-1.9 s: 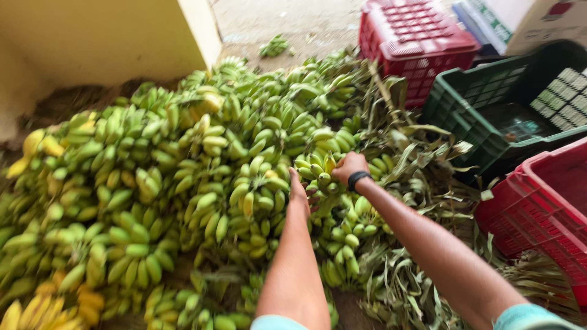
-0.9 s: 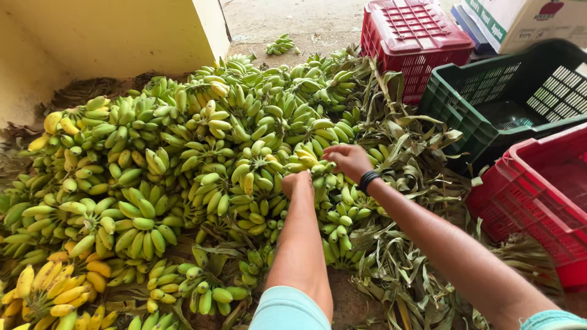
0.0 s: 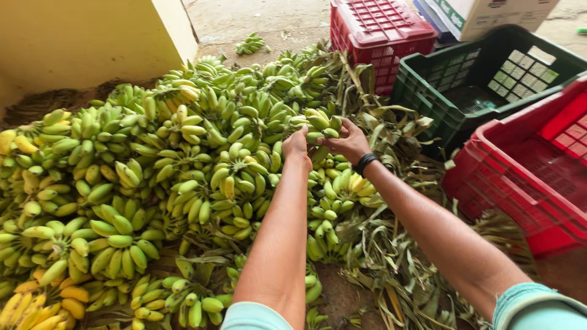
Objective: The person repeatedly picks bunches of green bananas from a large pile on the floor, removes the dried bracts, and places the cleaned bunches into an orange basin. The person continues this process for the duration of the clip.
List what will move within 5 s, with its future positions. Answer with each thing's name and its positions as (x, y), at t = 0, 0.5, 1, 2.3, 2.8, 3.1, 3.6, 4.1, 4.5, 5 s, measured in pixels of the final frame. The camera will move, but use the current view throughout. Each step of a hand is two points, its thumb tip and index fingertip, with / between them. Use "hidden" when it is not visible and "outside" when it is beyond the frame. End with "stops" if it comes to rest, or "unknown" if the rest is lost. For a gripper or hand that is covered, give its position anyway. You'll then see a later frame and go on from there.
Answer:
yellow-green banana bunch: (316, 126) (297, 140) (285, 160) outside outside outside outside stops
left hand: (304, 124)/(308, 125) (277, 138)/(280, 140) (281, 160)/(257, 172) outside outside outside outside (381, 147)/(382, 151) (322, 191)/(317, 194) (329, 197)/(331, 192)
right hand: (322, 140)/(330, 120) (303, 158)/(313, 127) (297, 163)/(303, 156) outside outside outside outside (443, 159)/(433, 159) (351, 180)/(343, 177) (343, 204)/(335, 194)

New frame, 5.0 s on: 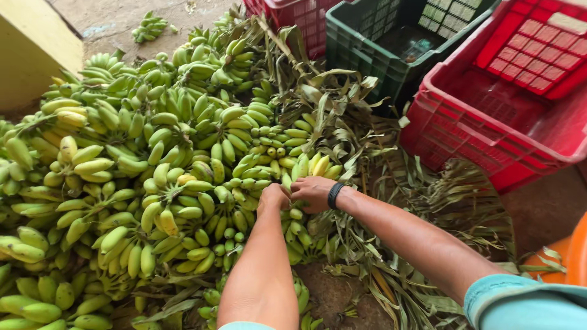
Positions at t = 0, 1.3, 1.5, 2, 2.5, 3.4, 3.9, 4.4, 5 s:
green banana bunch with yellow fingers: (312, 171) (342, 141) (412, 128) outside outside hidden hidden hidden hidden
small green banana bunch: (295, 216) (295, 216) (295, 216) (295, 216) (295, 216) (295, 216) (295, 216) (275, 207) (317, 162)
left hand: (289, 205)/(290, 197) (318, 115)/(304, 108) (396, 91)/(371, 81) outside outside (417, 93)/(411, 109) (269, 169)/(265, 175) (273, 176)/(266, 185) (277, 133)/(298, 145)
right hand: (306, 209)/(294, 201) (344, 140)/(341, 116) (427, 126)/(418, 103) outside outside (424, 103)/(413, 105) (276, 232)/(273, 200) (298, 213)/(285, 204) (336, 137)/(327, 126)

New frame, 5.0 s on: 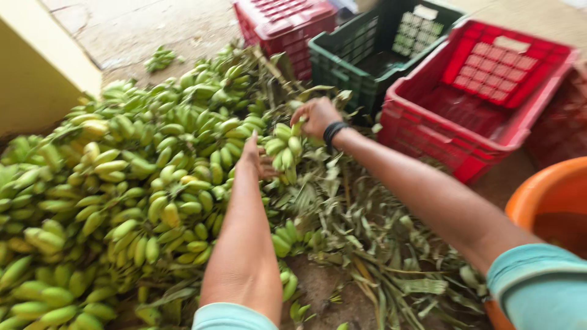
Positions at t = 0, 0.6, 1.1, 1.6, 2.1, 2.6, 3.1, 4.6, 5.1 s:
small green banana bunch: (285, 148) outside outside outside hidden hidden hidden hidden hidden
fan-shaped green banana bunch: (287, 282) (287, 282) (287, 282) (287, 282) (287, 282) (287, 282) (270, 266) outside (567, 264)
green banana bunch: (292, 238) (292, 238) (292, 238) (292, 238) (292, 238) (292, 238) (281, 239) outside outside
left hand: (258, 131)/(276, 142) outside/(572, 121) outside outside/(585, 143) (271, 144)/(273, 156) (263, 274)/(249, 272) (277, 263)/(258, 286) outside outside
right hand: (301, 130)/(293, 121) outside outside outside (307, 169)/(316, 164) (282, 241)/(270, 223) (291, 236)/(288, 226) outside outside

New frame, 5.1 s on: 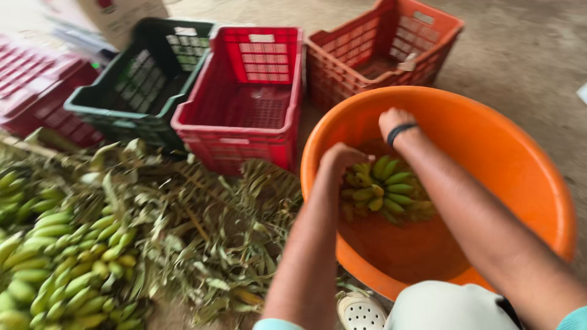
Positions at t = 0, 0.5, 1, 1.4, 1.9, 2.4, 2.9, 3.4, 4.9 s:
small light-green banana bunch: (40, 304) (40, 304) (40, 304) (40, 304) (31, 300) (143, 174) (370, 130) (381, 152) hidden
left hand: (368, 150)/(364, 149) (73, 160)/(74, 171) outside outside outside (116, 159)/(141, 165) (347, 115)/(358, 127) (241, 92)/(255, 94) outside
right hand: (390, 127)/(389, 125) (172, 83)/(181, 76) (24, 258)/(42, 249) outside (21, 303)/(2, 291) (105, 176)/(104, 161) (367, 113)/(366, 113) (372, 117)/(377, 114) outside/(3, 313)

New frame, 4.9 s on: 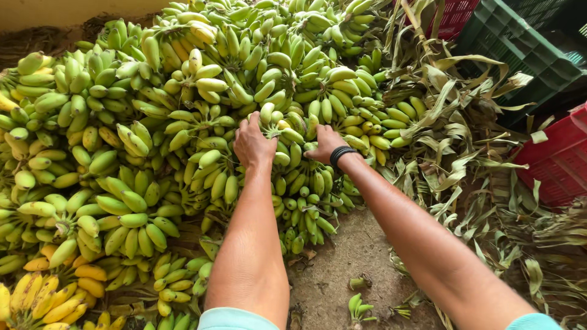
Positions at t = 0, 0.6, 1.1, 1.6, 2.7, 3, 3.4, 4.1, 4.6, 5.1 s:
green banana bunch with one yellow finger: (278, 126) (265, 99) (276, 91) (290, 84) outside outside outside outside outside outside
dark green banana bunch: (307, 165) (304, 154) (308, 137) (327, 112) outside outside outside outside outside hidden
left hand: (277, 139)/(256, 114) (267, 107)/(238, 98) (278, 94)/(247, 93) (288, 84)/(262, 94) outside outside outside outside outside (561, 60)/(567, 88)
right hand: (307, 155)/(319, 130) (308, 150)/(324, 143) (306, 145)/(314, 139) (329, 118)/(336, 109) outside outside outside outside outside (581, 75)/(565, 82)

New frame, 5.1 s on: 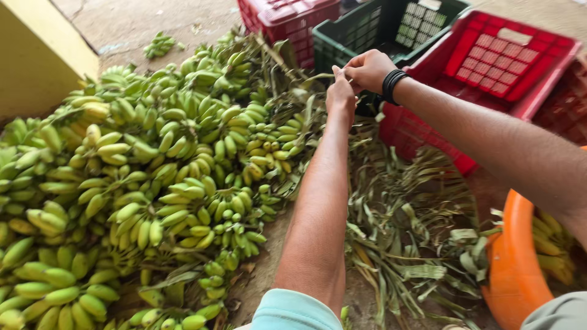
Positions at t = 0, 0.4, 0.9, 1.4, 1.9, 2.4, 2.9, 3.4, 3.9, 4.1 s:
stubby green banana bunch: hidden hidden (224, 190) (224, 190) (210, 187) (231, 176) (305, 115) (528, 104) outside outside
left hand: (334, 66)/(354, 79) (266, 81)/(286, 104) (202, 134)/(222, 145) (218, 186)/(207, 172) (204, 189)/(207, 182) (225, 169)/(214, 147) (299, 102)/(287, 89) (513, 103)/(510, 67) outside outside
right hand: (345, 70)/(345, 77) (283, 109)/(281, 110) (239, 171)/(235, 165) (233, 194)/(230, 185) (233, 197)/(234, 190) (243, 173)/(248, 167) (313, 107)/(319, 104) (533, 98)/(530, 98) outside outside

